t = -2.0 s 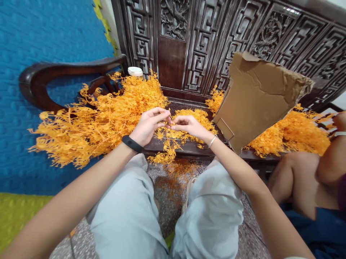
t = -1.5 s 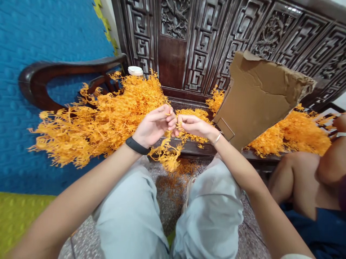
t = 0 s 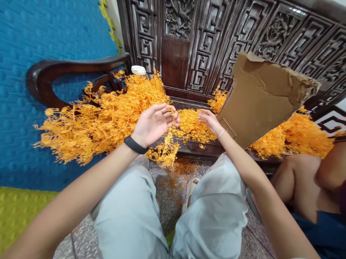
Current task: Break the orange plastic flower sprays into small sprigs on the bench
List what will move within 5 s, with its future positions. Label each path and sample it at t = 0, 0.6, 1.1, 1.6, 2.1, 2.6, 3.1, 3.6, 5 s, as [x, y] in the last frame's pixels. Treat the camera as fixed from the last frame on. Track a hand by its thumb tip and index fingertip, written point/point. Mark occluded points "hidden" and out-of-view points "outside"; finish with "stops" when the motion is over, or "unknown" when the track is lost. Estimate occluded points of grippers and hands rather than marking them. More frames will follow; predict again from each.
orange plastic flower spray: [167, 150] [171, 149] [180, 140] [171, 147] [163, 146] [164, 146] [171, 146] [177, 156] [176, 142]
small orange plastic sprig: hidden hidden hidden hidden hidden hidden [181, 121] [188, 132] hidden
left hand: [166, 103]/[173, 110] [177, 111]/[183, 101] [169, 108]/[171, 108] [181, 119]/[185, 120] [180, 117]/[183, 115] [178, 114]/[180, 117] [172, 109]/[160, 124] [177, 113]/[161, 130] [183, 117]/[183, 113]
right hand: [199, 114]/[200, 111] [172, 136]/[172, 130] [178, 122]/[176, 118] [176, 127]/[177, 121] [178, 124]/[178, 117] [179, 122]/[183, 120] [185, 125]/[187, 123] [197, 134]/[197, 131] [175, 127]/[182, 128]

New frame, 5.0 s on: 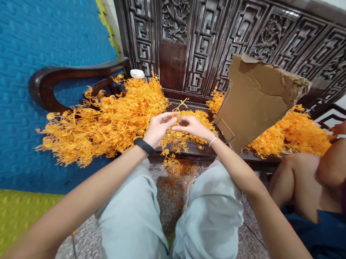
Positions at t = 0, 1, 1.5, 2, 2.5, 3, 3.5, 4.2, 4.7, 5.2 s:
orange plastic flower spray: [173, 142] [173, 152] [169, 152] [166, 155] [168, 156] [166, 142] [172, 143] [173, 147] [173, 139] [171, 151]
small orange plastic sprig: hidden hidden [184, 121] [185, 125] [195, 104] hidden hidden hidden hidden hidden
left hand: [180, 119]/[179, 115] [179, 115]/[178, 117] [170, 111]/[170, 115] [170, 112]/[167, 117] [170, 106]/[171, 114] [174, 107]/[175, 108] [172, 109]/[168, 99] [181, 118]/[180, 117] [182, 121]/[182, 119] [183, 125]/[178, 132]
right hand: [172, 129]/[179, 129] [182, 122]/[183, 127] [183, 121]/[186, 125] [183, 124]/[187, 128] [193, 106]/[191, 115] [196, 116]/[197, 114] [172, 134]/[177, 128] [175, 120]/[180, 120] [179, 114]/[184, 118] [178, 117]/[185, 122]

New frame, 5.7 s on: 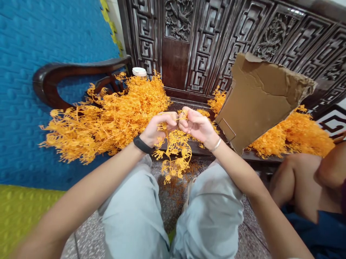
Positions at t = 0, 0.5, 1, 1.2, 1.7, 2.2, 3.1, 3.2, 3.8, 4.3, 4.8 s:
orange plastic flower spray: [175, 151] [175, 154] [164, 158] [176, 152] [182, 148] [181, 141] [181, 152] [172, 152] [179, 147] [184, 139] [183, 142]
small orange plastic sprig: [182, 116] [183, 118] [201, 117] [190, 112] hidden hidden hidden hidden hidden hidden hidden
small orange plastic sprig: hidden hidden hidden hidden hidden hidden [195, 104] [211, 97] hidden hidden hidden
left hand: [175, 124]/[168, 126] [173, 127]/[166, 130] [169, 113]/[156, 124] [178, 108]/[175, 120] [181, 111]/[183, 118] [177, 107]/[176, 117] [171, 100]/[164, 116] [167, 99]/[160, 115] [173, 105]/[180, 115] [173, 106]/[183, 115] [177, 109]/[183, 118]
right hand: [185, 113]/[189, 117] [186, 120]/[190, 120] [195, 110]/[196, 117] [188, 113]/[192, 111] [198, 114]/[197, 112] [184, 122]/[182, 120] [197, 101]/[199, 108] [210, 95]/[210, 101] [202, 111]/[203, 111] [188, 112]/[186, 117] [175, 123]/[175, 120]

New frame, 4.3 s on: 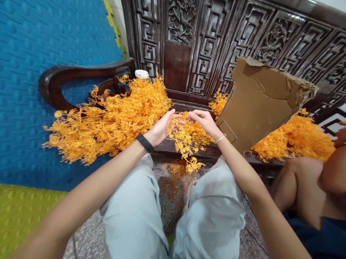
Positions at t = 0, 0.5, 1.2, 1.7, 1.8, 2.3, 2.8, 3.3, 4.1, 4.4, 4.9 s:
orange plastic flower spray: [185, 142] [184, 145] [181, 145] [182, 146] [184, 150] [172, 150] [176, 143] [181, 142] [183, 143] [176, 142] [183, 151]
small orange plastic sprig: hidden hidden hidden [185, 117] [183, 117] [202, 105] hidden hidden hidden hidden hidden
left hand: [175, 109]/[184, 118] [178, 111]/[184, 120] [182, 120]/[180, 123] [178, 111]/[178, 120] [176, 107]/[173, 118] [165, 102]/[160, 115] [174, 110]/[174, 118] [170, 109]/[178, 118] [173, 110]/[178, 122] [176, 111]/[176, 124] [185, 111]/[176, 124]
right hand: [189, 114]/[187, 119] [177, 125]/[176, 123] [180, 123]/[183, 122] [183, 118]/[188, 121] [184, 117]/[188, 120] [200, 104]/[202, 110] [202, 118]/[206, 117] [197, 114]/[197, 110] [171, 124]/[175, 126] [182, 112]/[187, 115] [189, 107]/[193, 111]

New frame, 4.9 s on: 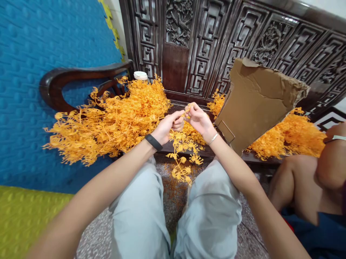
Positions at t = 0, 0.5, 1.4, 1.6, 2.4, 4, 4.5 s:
orange plastic flower spray: [183, 150] [192, 143] [176, 145] [179, 143] [180, 140] [168, 141] [169, 141]
small orange plastic sprig: [187, 110] [190, 108] [200, 114] hidden hidden hidden hidden
left hand: [184, 111]/[175, 124] [185, 110]/[181, 120] [165, 103]/[170, 119] [163, 102]/[168, 117] [172, 108]/[173, 122] [179, 128]/[171, 122] [177, 128]/[171, 123]
right hand: [188, 107]/[192, 111] [187, 104]/[191, 107] [198, 117]/[199, 112] [194, 115]/[194, 112] [179, 128]/[179, 127] unknown

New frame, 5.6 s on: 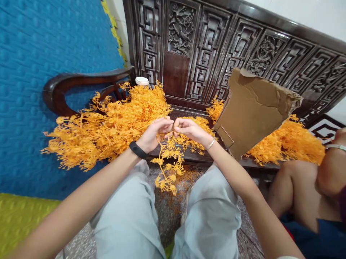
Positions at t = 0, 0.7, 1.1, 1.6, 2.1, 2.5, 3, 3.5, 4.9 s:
orange plastic flower spray: [169, 161] [171, 160] [180, 149] [177, 149] [177, 150] [172, 152] [173, 148] [172, 147] [175, 161]
left hand: [175, 121]/[164, 128] [183, 132]/[174, 136] [178, 125]/[175, 129] [175, 122]/[173, 122] [176, 123]/[175, 123] [183, 132]/[178, 130] [183, 131]/[178, 133] [179, 130]/[174, 128] [176, 113]/[166, 126]
right hand: [175, 131]/[178, 131] [197, 114]/[196, 113] [199, 119]/[199, 118] [190, 116]/[187, 121] [180, 124]/[182, 126] [175, 126]/[179, 127] [174, 128]/[178, 126] [169, 129]/[177, 129] [197, 110]/[197, 115]

